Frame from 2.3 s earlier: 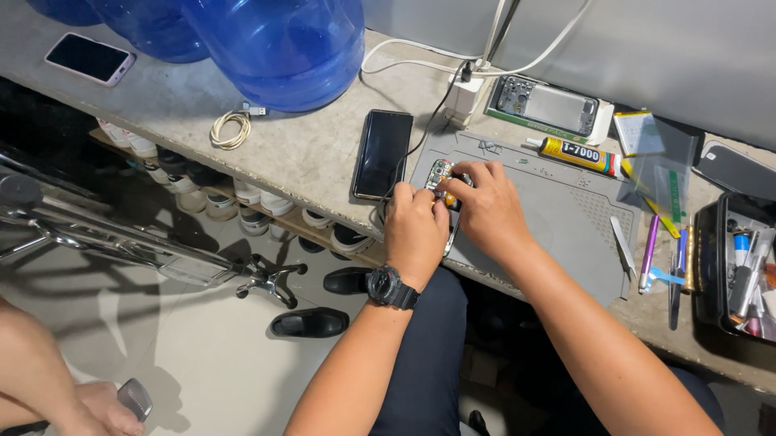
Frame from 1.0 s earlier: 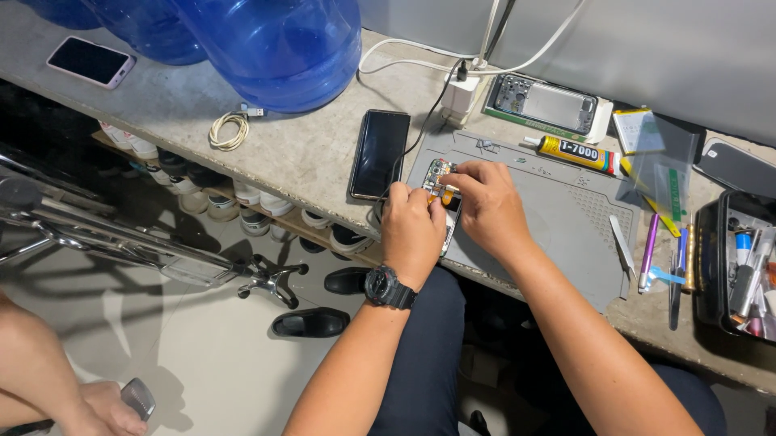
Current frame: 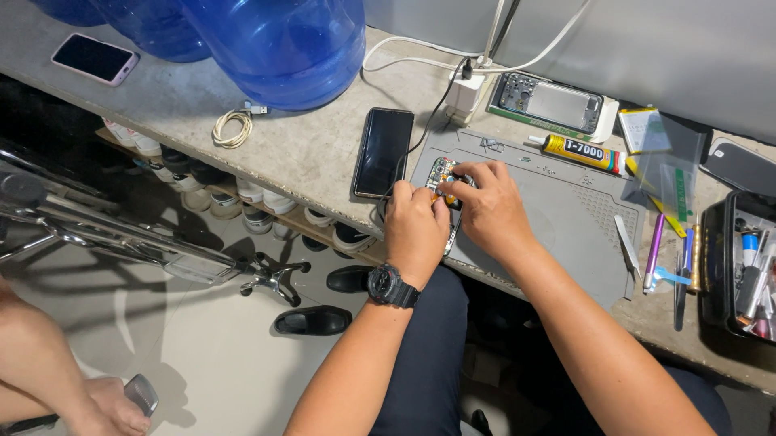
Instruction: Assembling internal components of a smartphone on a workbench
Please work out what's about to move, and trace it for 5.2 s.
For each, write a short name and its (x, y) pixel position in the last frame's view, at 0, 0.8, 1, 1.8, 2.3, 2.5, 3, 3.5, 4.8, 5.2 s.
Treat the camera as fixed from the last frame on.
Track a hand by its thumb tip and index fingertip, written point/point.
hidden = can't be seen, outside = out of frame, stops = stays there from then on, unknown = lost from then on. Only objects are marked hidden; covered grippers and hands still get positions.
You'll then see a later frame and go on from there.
left hand: (436, 203)/(430, 202) (437, 203)/(430, 201) (437, 203)/(430, 201) (438, 202)/(430, 201) (437, 203)/(430, 201) (438, 203)/(431, 202) (438, 202)/(430, 202) (438, 202)/(431, 202) (439, 201)/(432, 197) (443, 240)/(426, 219)
right hand: (475, 192)/(442, 192) (473, 190)/(442, 190) (473, 190)/(441, 189) (479, 192)/(446, 191) (479, 193)/(441, 188) (480, 192)/(440, 191) (479, 192)/(445, 192) (479, 191)/(441, 193) (483, 185)/(450, 172) (487, 185)/(458, 165)

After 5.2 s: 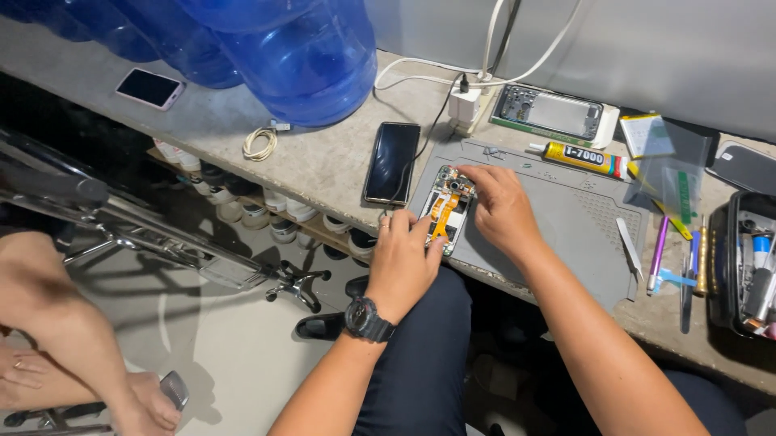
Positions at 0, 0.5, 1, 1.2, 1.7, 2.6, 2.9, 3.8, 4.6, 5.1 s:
left hand: (443, 240)/(428, 221) (461, 241)/(434, 210) (465, 234)/(439, 202) (465, 232)/(440, 200) (465, 229)/(441, 197) (455, 229)/(439, 199) (449, 228)/(440, 199) (421, 225)/(440, 201) (417, 232)/(433, 215) (412, 218)/(429, 198)
right hand: (486, 189)/(458, 170) (483, 189)/(460, 172) (481, 189)/(459, 171) (479, 189)/(460, 170) (473, 189)/(461, 171) (450, 201)/(444, 193) stops

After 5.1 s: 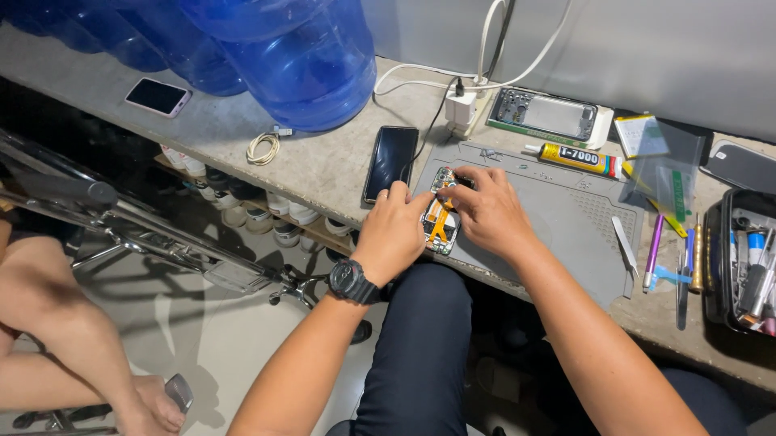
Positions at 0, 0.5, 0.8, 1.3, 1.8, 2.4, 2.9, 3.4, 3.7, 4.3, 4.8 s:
left hand: (411, 218)/(427, 199) (420, 234)/(431, 222) (421, 230)/(429, 225) (429, 221)/(434, 212) (431, 215)/(438, 202) (427, 222)/(436, 205) (422, 240)/(428, 222) (432, 217)/(438, 201) stops
right hand: (453, 202)/(444, 195) (461, 190)/(441, 185) (456, 193)/(439, 195) (462, 192)/(440, 188) (463, 190)/(441, 188) (455, 196)/(443, 195) (456, 192)/(443, 196) (457, 193)/(445, 195) (457, 193)/(444, 194) (455, 192)/(442, 194) (501, 166)/(476, 170)

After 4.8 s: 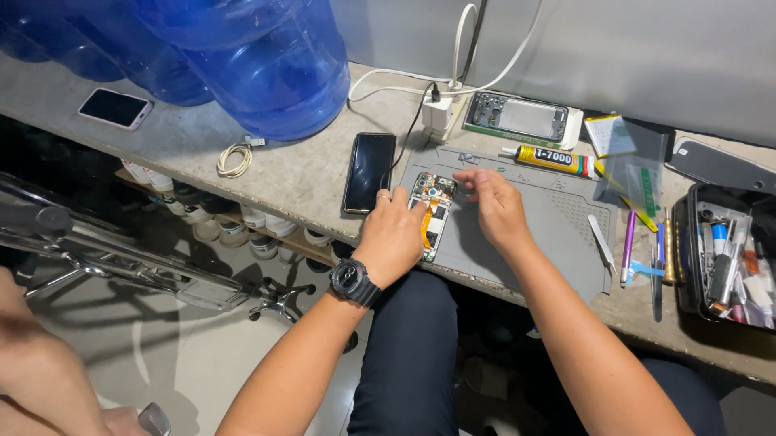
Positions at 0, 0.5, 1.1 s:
left hand: (411, 222)/(420, 209) (405, 231)/(414, 210) (390, 253)/(380, 233)

